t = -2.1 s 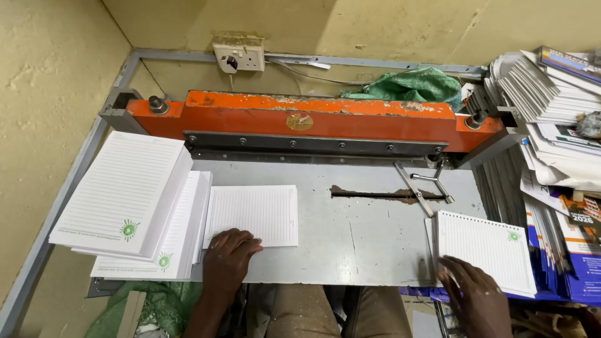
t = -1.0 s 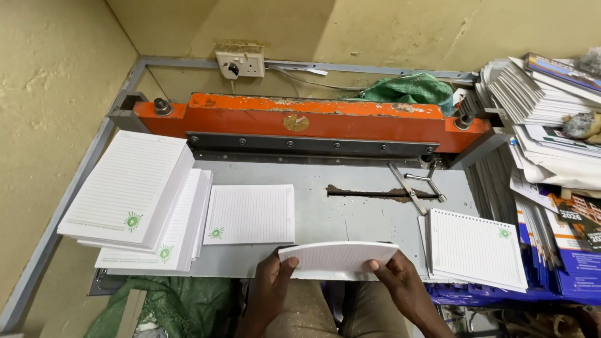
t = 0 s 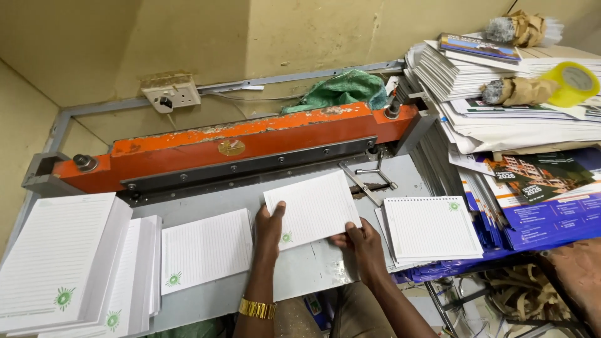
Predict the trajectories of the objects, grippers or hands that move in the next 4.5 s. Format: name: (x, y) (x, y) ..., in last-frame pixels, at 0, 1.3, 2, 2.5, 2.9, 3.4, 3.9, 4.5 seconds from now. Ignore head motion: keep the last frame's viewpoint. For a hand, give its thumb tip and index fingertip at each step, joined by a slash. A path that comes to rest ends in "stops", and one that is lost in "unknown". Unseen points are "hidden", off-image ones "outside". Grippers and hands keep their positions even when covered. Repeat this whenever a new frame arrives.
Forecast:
bundle of lined sheets with green logo: (313, 209) (308, 181) (308, 182) (308, 182) (308, 183) (473, 193) (431, 220) (431, 220)
bundle of lined sheets with green logo: (207, 251) (207, 251) (207, 251) (207, 251) (207, 251) (207, 251) (207, 251) (218, 256)
left hand: (281, 203)/(282, 201) (277, 198)/(269, 190) (278, 198)/(270, 189) (278, 198)/(270, 189) (278, 202)/(271, 192) (221, 274)/(222, 264) (223, 271)/(217, 271) outside/(177, 308)
right hand: (347, 222)/(343, 226) (339, 191)/(344, 179) (339, 191)/(344, 179) (339, 191)/(344, 178) (342, 188)/(348, 183) (471, 231)/(478, 219) (372, 257)/(370, 240) (242, 247)/(239, 239)

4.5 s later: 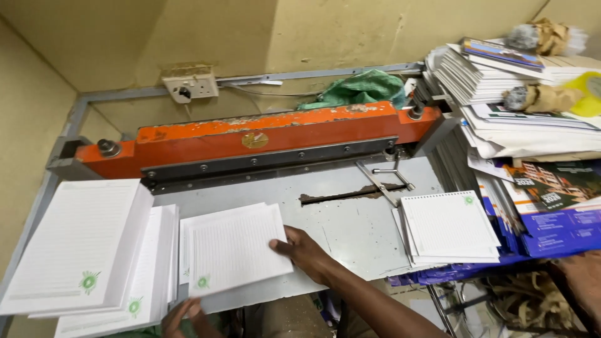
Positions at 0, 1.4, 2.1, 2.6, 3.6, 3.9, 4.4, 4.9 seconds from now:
bundle of lined sheets with green logo: (239, 250) (336, 211) (324, 179) (325, 178) (326, 179) (326, 180) (326, 181) (338, 195)
left hand: outside/(193, 300) (311, 204)/(305, 201) (293, 196)/(285, 191) (295, 194)/(287, 187) (297, 195)/(288, 186) (297, 196)/(288, 187) (297, 197)/(288, 188) (301, 215)/(299, 206)
right hand: (268, 241)/(261, 233) (372, 228)/(366, 234) (358, 189)/(363, 180) (359, 188)/(363, 178) (361, 190)/(364, 179) (360, 190)/(364, 180) (361, 190)/(364, 181) (373, 204)/(370, 205)

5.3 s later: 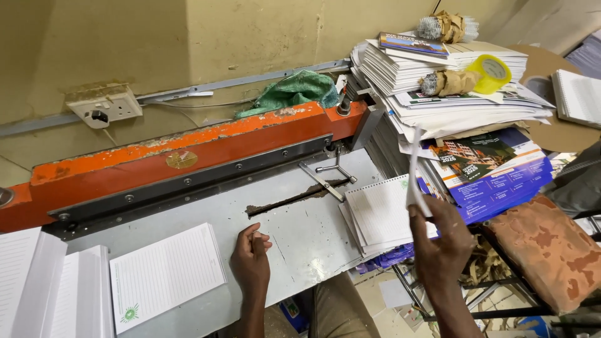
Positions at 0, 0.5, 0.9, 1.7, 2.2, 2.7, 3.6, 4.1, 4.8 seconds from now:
bundle of lined sheets with green logo: (416, 174) (382, 208) stops
bundle of lined sheets with green logo: (167, 276) (167, 276) (167, 276) (167, 276) (167, 276) (167, 276) (172, 269) (274, 275) (282, 268)
left hand: (255, 235)/(259, 226) (257, 233)/(260, 226) (257, 235)/(261, 228) (258, 235)/(262, 228) (252, 262)/(255, 249) (189, 293)/(186, 293) (143, 336)/(144, 329) (229, 289)/(239, 279) (253, 280)/(243, 267)
right hand: (418, 206)/(422, 200) (366, 241)/(365, 224) (364, 244)/(368, 228) (364, 243)/(366, 230) (358, 247)/(361, 236) (297, 272)/(293, 261) (198, 261)/(197, 245) (304, 263)/(304, 253) (305, 264)/(305, 260)

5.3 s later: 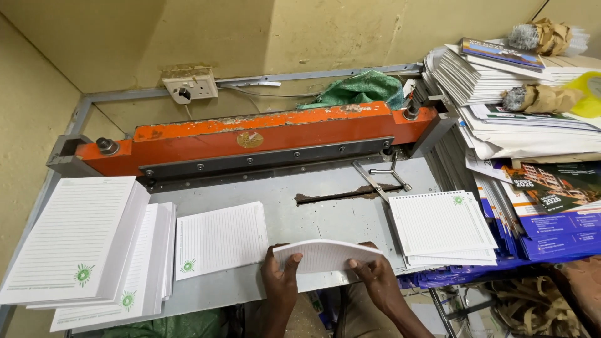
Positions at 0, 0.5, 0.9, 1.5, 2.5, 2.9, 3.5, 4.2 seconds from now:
bundle of lined sheets with green logo: (329, 255) (323, 197) (319, 185) (320, 180) (320, 181) (320, 182) (319, 183) (452, 219)
left hand: (299, 253)/(293, 250) (297, 192)/(295, 193) (288, 201)/(277, 194) (289, 193)/(281, 185) (290, 194)/(282, 185) (291, 193)/(282, 184) (290, 198)/(280, 190) (232, 265)/(232, 264)
right hand: (353, 260)/(349, 254) (358, 212)/(353, 215) (351, 198)/(356, 192) (353, 190)/(358, 181) (354, 192)/(357, 180) (353, 192)/(357, 180) (356, 193)/(356, 190) (425, 261)/(423, 241)

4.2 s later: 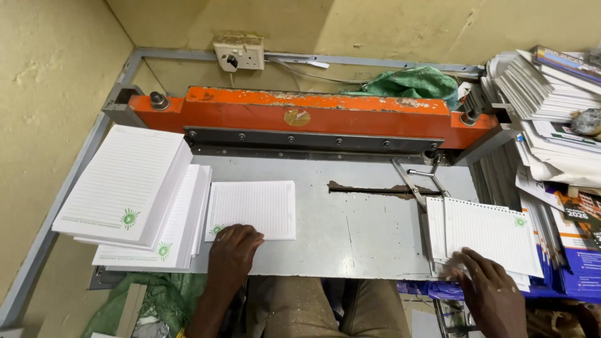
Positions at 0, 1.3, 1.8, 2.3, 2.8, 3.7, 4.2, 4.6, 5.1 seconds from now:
bundle of lined sheets with green logo: (251, 210) (351, 244) (354, 246) (353, 241) (358, 182) (356, 171) stops
left hand: (260, 239)/(260, 238) (313, 237)/(319, 224) (327, 244)/(324, 237) (332, 230)/(317, 217) (325, 176)/(318, 179) (323, 179)/(316, 171) stops
right hand: (456, 274)/(456, 253) (390, 252)/(384, 238) (380, 254)/(377, 250) (388, 253)/(382, 247) (397, 204)/(391, 200) (391, 188)/(395, 178) stops

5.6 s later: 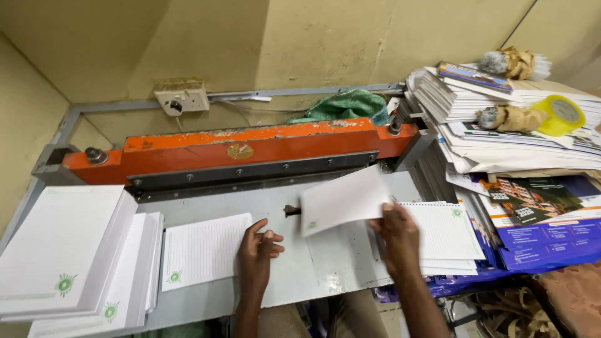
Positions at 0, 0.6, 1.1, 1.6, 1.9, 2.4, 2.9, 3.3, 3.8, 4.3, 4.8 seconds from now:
bundle of lined sheets with green logo: (345, 200) (438, 229) stops
bundle of lined sheets with green logo: (205, 251) (205, 251) (205, 242) (298, 256) (309, 257) (307, 236) (308, 193) stops
left hand: (270, 231)/(268, 220) (226, 271)/(226, 271) (210, 275)/(211, 266) (255, 259)/(264, 256) (275, 258)/(275, 250) (282, 227)/(277, 218) (277, 209)/(270, 206) (278, 203)/(270, 197) (278, 202)/(272, 194) stops
right hand: (386, 208)/(387, 203) (406, 260)/(404, 243) (232, 235)/(228, 231) (331, 258)/(331, 248) (334, 259)/(331, 256) (343, 259)/(342, 272) (338, 205)/(335, 206) (339, 199)/(343, 192) stops

